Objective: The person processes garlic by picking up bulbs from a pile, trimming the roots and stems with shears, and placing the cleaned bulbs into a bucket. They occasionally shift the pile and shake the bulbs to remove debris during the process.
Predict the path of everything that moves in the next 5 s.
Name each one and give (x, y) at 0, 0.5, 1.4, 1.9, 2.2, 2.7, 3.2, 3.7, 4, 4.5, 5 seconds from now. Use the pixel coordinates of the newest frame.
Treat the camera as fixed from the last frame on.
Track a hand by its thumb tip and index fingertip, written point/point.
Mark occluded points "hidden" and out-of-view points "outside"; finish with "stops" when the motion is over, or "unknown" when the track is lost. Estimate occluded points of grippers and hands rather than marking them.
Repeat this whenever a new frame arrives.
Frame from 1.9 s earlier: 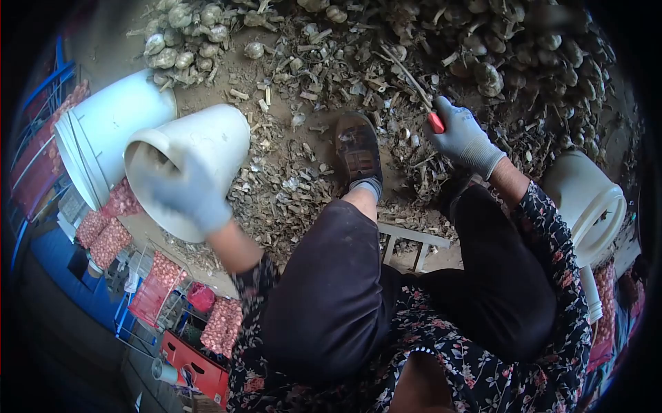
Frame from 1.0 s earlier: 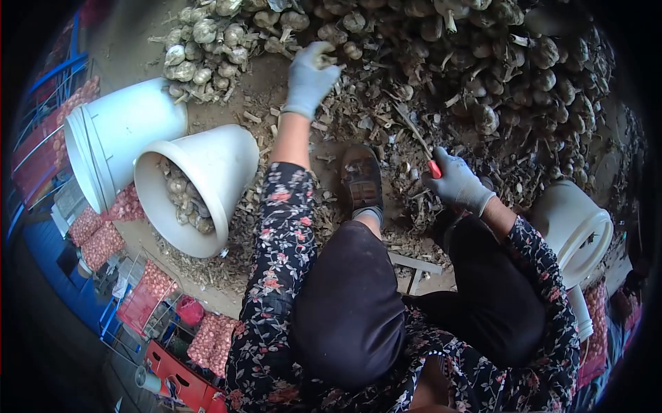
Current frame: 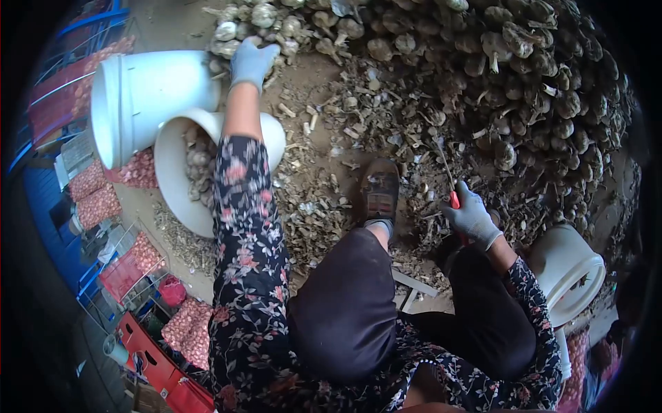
red-handled shears: (451, 186) (446, 174) (434, 162) (451, 183) (448, 186) (442, 174) (455, 189) (448, 175) (440, 153) (438, 164) (445, 169)
small garlic bulb: (399, 68) (399, 68) (394, 115) (385, 120) (385, 118) (416, 145) (360, 130) hidden hidden hidden hidden
garlic bulb: (326, 46) (326, 46) (326, 46) (326, 46) (326, 46) (326, 46) (326, 46) (329, 69) (381, 108) (400, 121) (409, 133)
left hand: (275, 45)/(254, 36) (346, 95)/(350, 72) (404, 128)/(395, 106) (371, 124)/(372, 105) (398, 127)/(374, 109) (415, 160)/(416, 141) (350, 113)/(358, 108) (342, 80)/(332, 63) (398, 128)/(390, 94) (414, 141)/(402, 109) (423, 150)/(420, 121)
right hand: (442, 205)/(457, 196) (439, 193)/(452, 185) (432, 184)/(440, 168) (447, 201)/(453, 197) (446, 204)/(453, 195) (446, 192)/(457, 177) (449, 204)/(458, 198) (444, 193)/(455, 185) (441, 173)/(455, 158) (433, 186)/(450, 167) (445, 188)/(457, 170)

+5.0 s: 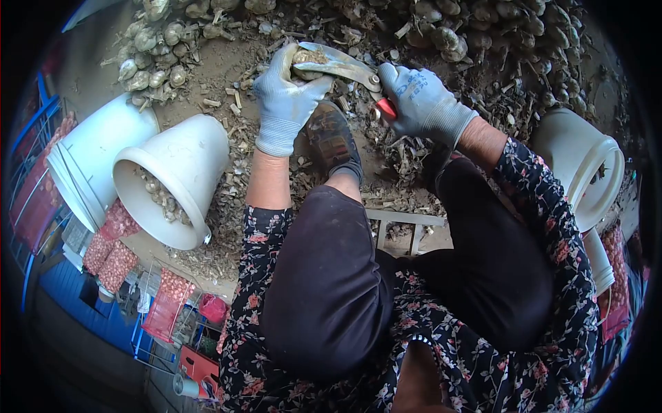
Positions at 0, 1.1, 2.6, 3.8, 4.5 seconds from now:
red-handled shears: (373, 83) (371, 92) (373, 66) (384, 87) (376, 64)
garlic bulb: (307, 64) (292, 71) (283, 49) (298, 64) (260, 61)
garlic bulb: (260, 4) (260, 4) (260, 4) (260, 4) (276, 45)
left hand: (328, 74)/(308, 46) (299, 86)/(271, 56) (307, 58)/(287, 34) (298, 62)/(301, 44) (290, 54)/(267, 30)
right hand: (383, 104)/(390, 78) (361, 126)/(374, 134) (383, 88)/(393, 64) (378, 112)/(389, 113) (382, 92)/(387, 78)

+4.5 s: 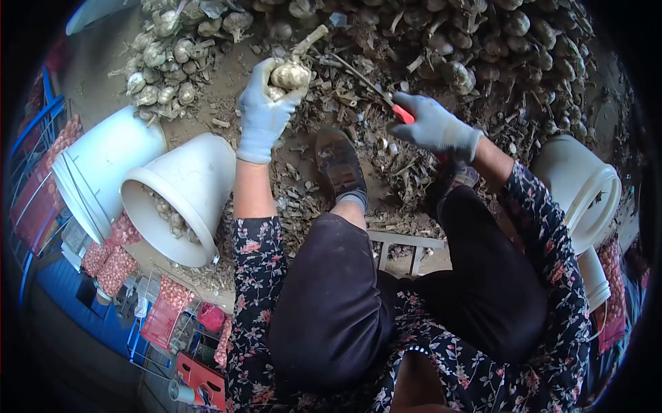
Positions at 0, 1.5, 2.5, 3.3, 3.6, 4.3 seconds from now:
red-handled shears: (388, 100) (373, 124) (390, 133) (388, 131) (399, 128) (412, 144)
garlic bulb: (275, 93) hidden hidden hidden (325, 158) hidden
garlic bulb: (291, 75) (295, 108) (317, 121) (326, 109) (309, 113) (159, 212)
left hand: (304, 86)/(281, 59) (320, 123)/(289, 89) (335, 140)/(320, 101) (345, 128)/(318, 89) (326, 132)/(318, 96) (143, 215)/(131, 212)
right hand: (393, 129)/(398, 114) (384, 144)/(393, 120) (401, 151)/(408, 130) (397, 155)/(407, 132) (391, 158)/(400, 153) (399, 170)/(404, 171)

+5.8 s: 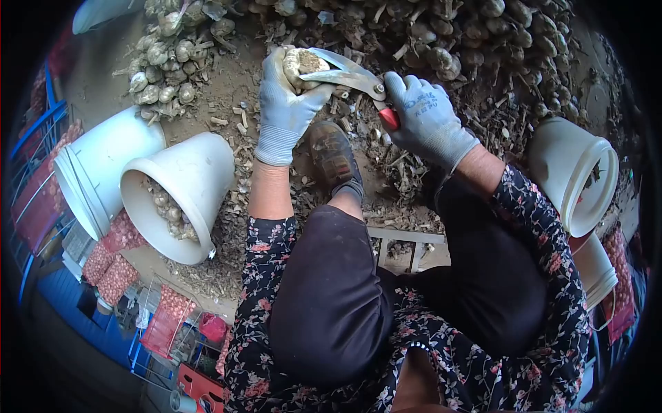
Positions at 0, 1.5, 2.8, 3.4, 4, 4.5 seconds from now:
red-handled shears: (378, 90) (407, 109) (401, 102) (370, 80) (373, 89) (376, 92)
large garlic bulb: (305, 68) (333, 81) hidden hidden hidden hidden
garlic bulb: hidden hidden (280, 9) (293, 40) (302, 69) (318, 74)
left hand: (326, 83)/(293, 48) (355, 104)/(332, 65) (300, 11)/(289, 7) (295, 54)/(291, 30) (319, 83)/(307, 53) (338, 92)/(331, 61)
right hand: (385, 113)/(396, 87) (409, 129)/(419, 117) (391, 128)/(400, 129) (376, 103)/(388, 84) (380, 111)/(393, 89) (385, 113)/(395, 84)

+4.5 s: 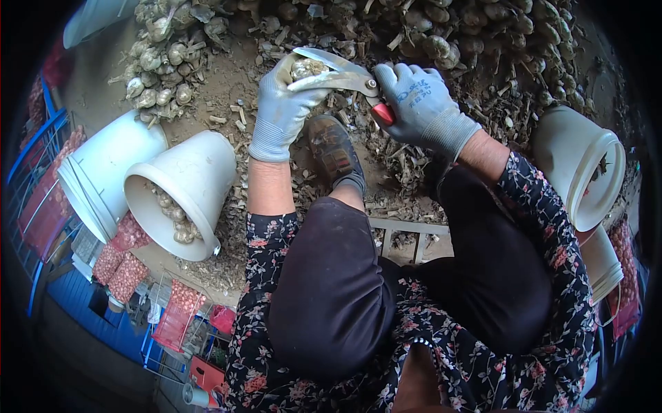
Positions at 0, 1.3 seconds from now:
red-handled shears: (369, 86) (386, 89)
garlic bulb: (307, 71) (268, 43)
left hand: (329, 88)/(320, 57) (278, 48)/(273, 29)
right hand: (380, 107)/(389, 77) (392, 111)/(402, 96)

